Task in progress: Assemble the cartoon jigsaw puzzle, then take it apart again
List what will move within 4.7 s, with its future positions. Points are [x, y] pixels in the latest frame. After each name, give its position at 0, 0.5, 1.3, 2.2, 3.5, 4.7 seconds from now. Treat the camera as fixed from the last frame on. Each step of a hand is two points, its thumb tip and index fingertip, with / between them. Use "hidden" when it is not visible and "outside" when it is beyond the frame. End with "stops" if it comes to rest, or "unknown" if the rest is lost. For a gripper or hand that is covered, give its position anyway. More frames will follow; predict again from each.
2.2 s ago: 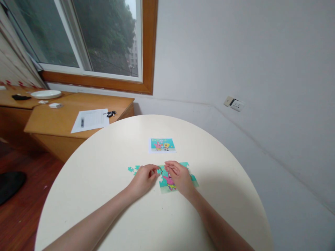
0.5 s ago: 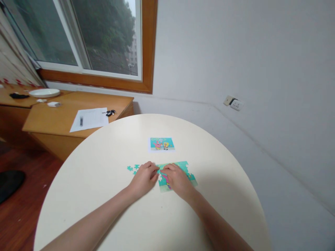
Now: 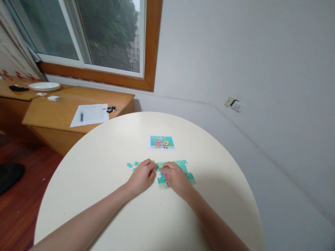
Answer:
teal jigsaw piece: [130, 165] [130, 165] [130, 165] hidden [130, 166] [132, 146]
left hand: [152, 170]/[159, 171] [151, 172]/[158, 174] [131, 152]/[133, 153] [136, 164]/[137, 164] [126, 167]/[130, 166] [133, 149]/[135, 146]

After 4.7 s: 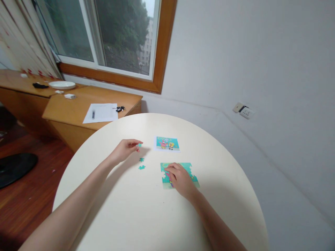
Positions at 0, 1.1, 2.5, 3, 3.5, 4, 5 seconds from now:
teal jigsaw piece: [140, 145] [141, 145] [163, 172] stops
left hand: [141, 147]/[142, 145] [143, 143]/[141, 143] [161, 173]/[163, 176] [161, 175]/[164, 178] [161, 175]/[163, 180] [161, 174]/[164, 179] [158, 172]/[166, 176]

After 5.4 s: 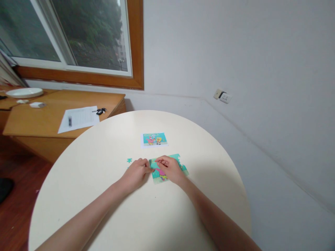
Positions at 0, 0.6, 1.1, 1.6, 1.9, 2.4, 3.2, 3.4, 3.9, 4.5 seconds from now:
teal jigsaw piece: [153, 169] [147, 165] stops
left hand: [148, 170]/[155, 172] [144, 166]/[151, 165] [127, 156]/[129, 152] [129, 167]/[130, 161] [128, 167]/[130, 163] [129, 167]/[128, 163] [128, 167]/[130, 165] [128, 166]/[131, 164] [125, 164]/[131, 163] [125, 165]/[131, 162]
right hand: [158, 164]/[155, 163] [181, 152]/[176, 152] [180, 153]/[175, 152] [180, 154]/[175, 153] [180, 154]/[175, 153] [179, 154]/[174, 153] [180, 154]/[174, 154] [180, 154]/[174, 154] [178, 154]/[173, 153] [177, 153]/[173, 152]

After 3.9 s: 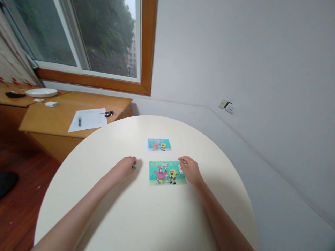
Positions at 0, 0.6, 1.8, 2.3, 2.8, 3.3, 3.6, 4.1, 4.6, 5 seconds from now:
partly assembled cartoon jigsaw puzzle: [166, 172] [166, 172] [166, 172] [166, 172] [166, 172] [158, 170] stops
teal jigsaw piece: [134, 166] [134, 167] hidden hidden [141, 161] [139, 155] [146, 138] [153, 116] [146, 115] [146, 114]
teal jigsaw piece: [135, 167] [135, 168] hidden hidden [142, 162] [140, 156] [147, 138] [155, 116] [168, 114] [165, 115]
left hand: [130, 167]/[135, 167] [129, 168]/[135, 166] [130, 164]/[136, 165] [133, 170]/[136, 172] [140, 163]/[140, 167] [141, 152]/[140, 156] [147, 137]/[147, 139] [154, 116]/[155, 118] [149, 116]/[149, 114] [150, 116]/[148, 111]
right hand: [182, 162]/[177, 161] [181, 160]/[178, 159] [180, 162]/[176, 161] [180, 162]/[176, 161] [170, 177]/[167, 160] [156, 181]/[158, 162] [160, 154]/[157, 148] [153, 118]/[154, 118] [167, 117]/[169, 112] [164, 118]/[164, 111]

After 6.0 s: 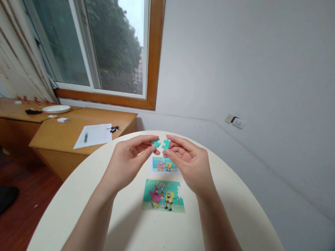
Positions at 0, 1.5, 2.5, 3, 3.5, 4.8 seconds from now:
teal jigsaw piece: [157, 144] [158, 148] [163, 148] [163, 148] stops
left hand: [161, 147]/[160, 139] [162, 149]/[163, 145] [163, 149]/[162, 145] [163, 149]/[163, 147] [163, 149]/[162, 146] [162, 146]/[156, 144]
right hand: [164, 151]/[164, 137] [167, 146]/[169, 136] [165, 148]/[167, 138] [165, 147]/[169, 138] [163, 148]/[166, 139] [163, 148]/[161, 150]

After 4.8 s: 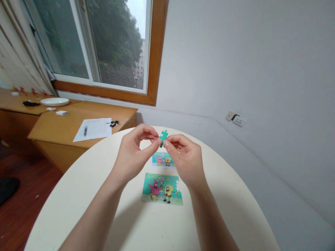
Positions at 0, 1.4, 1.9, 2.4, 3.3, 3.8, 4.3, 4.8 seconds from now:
teal jigsaw piece: [162, 141] [160, 145] [160, 145] [160, 144] [160, 144] [163, 145] [183, 173] [180, 187]
teal jigsaw piece: [164, 135] [161, 137] [161, 137] [161, 137] [162, 138] [164, 138] [183, 167] [179, 180]
left hand: [164, 139]/[158, 137] [159, 140]/[159, 145] [159, 141]/[159, 146] [159, 141]/[159, 146] [160, 141]/[159, 145] [161, 142]/[159, 146] [155, 141]/[152, 142] [144, 136]/[143, 137]
right hand: [164, 142]/[163, 144] [163, 143]/[161, 144] [162, 143]/[160, 144] [164, 142]/[161, 144] [164, 142]/[161, 146] [167, 142]/[165, 146] [186, 170]/[185, 173] [183, 183]/[185, 188]

